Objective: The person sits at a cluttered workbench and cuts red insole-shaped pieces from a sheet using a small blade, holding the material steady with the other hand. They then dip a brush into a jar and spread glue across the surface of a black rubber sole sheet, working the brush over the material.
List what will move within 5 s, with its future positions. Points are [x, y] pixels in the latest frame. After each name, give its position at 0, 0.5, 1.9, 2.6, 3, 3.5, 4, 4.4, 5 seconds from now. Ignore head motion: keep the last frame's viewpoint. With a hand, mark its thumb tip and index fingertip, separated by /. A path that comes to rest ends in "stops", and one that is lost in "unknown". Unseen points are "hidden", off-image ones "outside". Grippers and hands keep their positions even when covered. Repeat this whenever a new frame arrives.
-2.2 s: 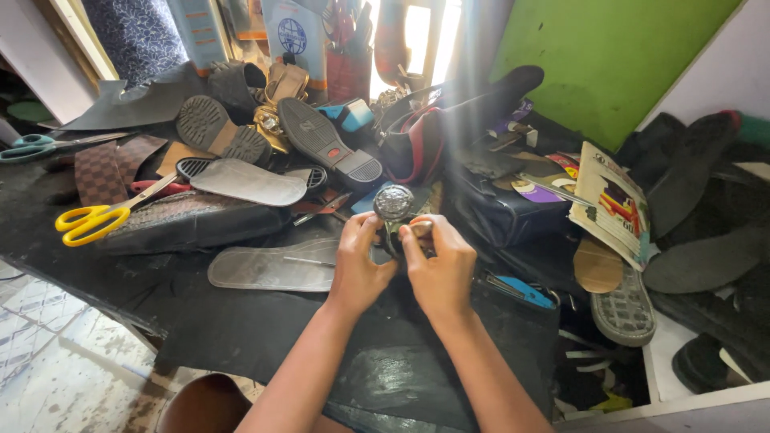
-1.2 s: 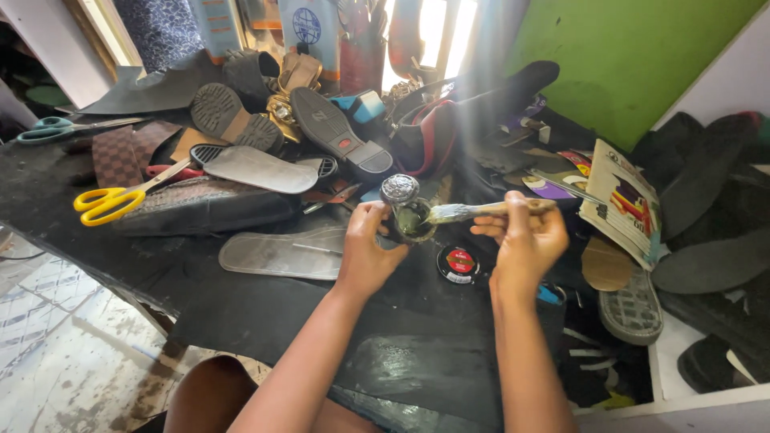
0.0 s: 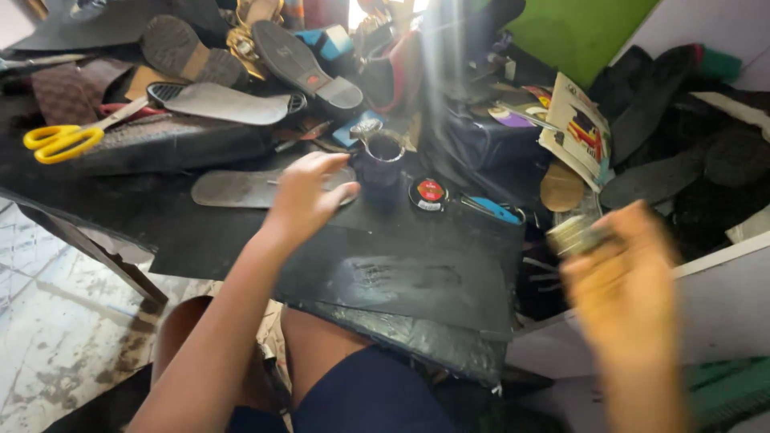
wooden-handled glue brush: [596, 233] [459, 267] [454, 271] [417, 273] [400, 278] [420, 275] [397, 278] [438, 283] [429, 286]
left hand: [354, 191]/[343, 162] [313, 252]/[278, 220] [304, 252]/[272, 215] stops
right hand: [633, 219]/[617, 231] [441, 264]/[452, 262] [430, 272]/[440, 271] [395, 273]/[407, 270] [382, 272]/[392, 274] [393, 269]/[403, 272] [371, 272]/[380, 275] [411, 274]/[422, 275] [406, 280]/[416, 279]

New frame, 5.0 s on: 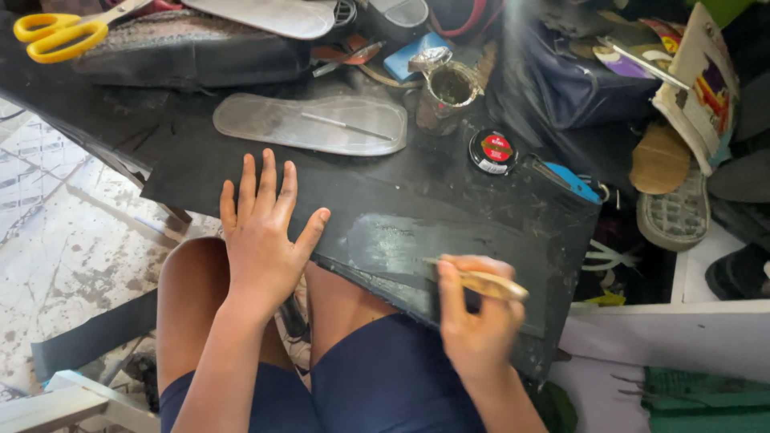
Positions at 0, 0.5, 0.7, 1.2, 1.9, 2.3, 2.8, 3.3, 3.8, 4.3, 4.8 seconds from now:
wooden-handled glue brush: [478, 280] [486, 284] [457, 274] [493, 285] [465, 281] [630, 292] [481, 270] [526, 287] [529, 295] [542, 304] [519, 298]
right hand: [449, 267]/[463, 269] [455, 266]/[467, 269] [433, 263]/[443, 266] [462, 272]/[472, 274] [436, 268]/[448, 272] [581, 270]/[602, 270] [457, 264]/[472, 265] [505, 276]/[520, 277] [497, 281]/[509, 282] [499, 285]/[508, 289] [476, 277]/[486, 282]

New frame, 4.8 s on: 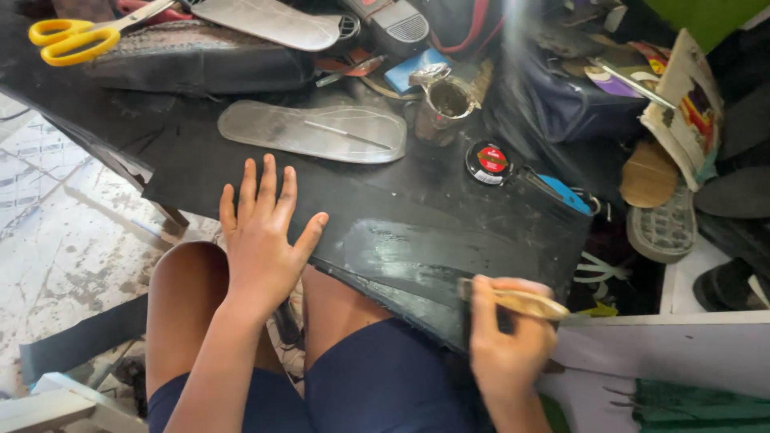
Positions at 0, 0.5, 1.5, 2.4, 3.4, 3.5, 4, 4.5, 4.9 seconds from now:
wooden-handled glue brush: [514, 300] [498, 301] [460, 268] [411, 245] [458, 205] [497, 220] [525, 249] [565, 278] [516, 286]
left hand: [324, 219]/[289, 168] [324, 217]/[288, 168] [320, 217]/[282, 167] [320, 218]/[280, 168] [318, 219]/[280, 169] [317, 218]/[280, 170] [300, 210]/[285, 171] stops
right hand: [472, 279]/[483, 285] [463, 280]/[477, 285] [429, 258]/[439, 259] [387, 243]/[399, 240] [424, 207]/[438, 206] [466, 212]/[481, 212] [485, 243]/[498, 243] [522, 265]/[534, 267] [485, 277]/[496, 280]

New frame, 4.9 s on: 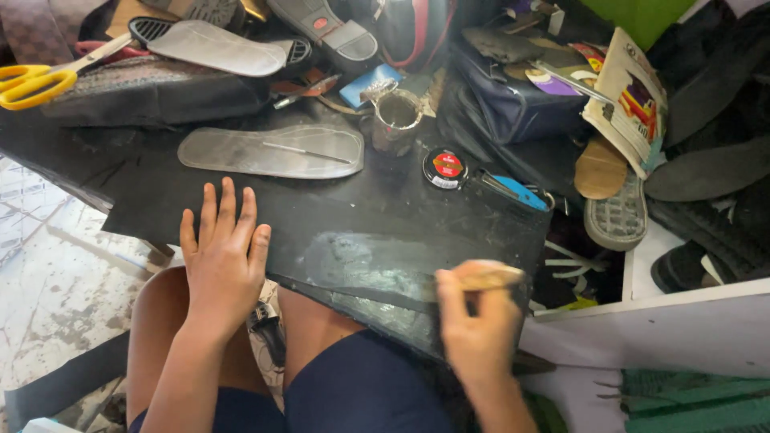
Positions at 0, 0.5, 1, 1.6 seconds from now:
wooden-handled glue brush: [476, 281] [587, 181] [450, 49] [423, 114]
open glue tin with peeled-back lid: [396, 121] [396, 121] [386, 108] [401, 123]
left hand: [265, 228]/[250, 190] [267, 207]/[254, 184] [400, 140]/[365, 96] [397, 156]/[386, 104]
right hand: [447, 276]/[457, 277] [539, 171]/[560, 177] [448, 42]/[463, 34] [419, 122]/[421, 104]

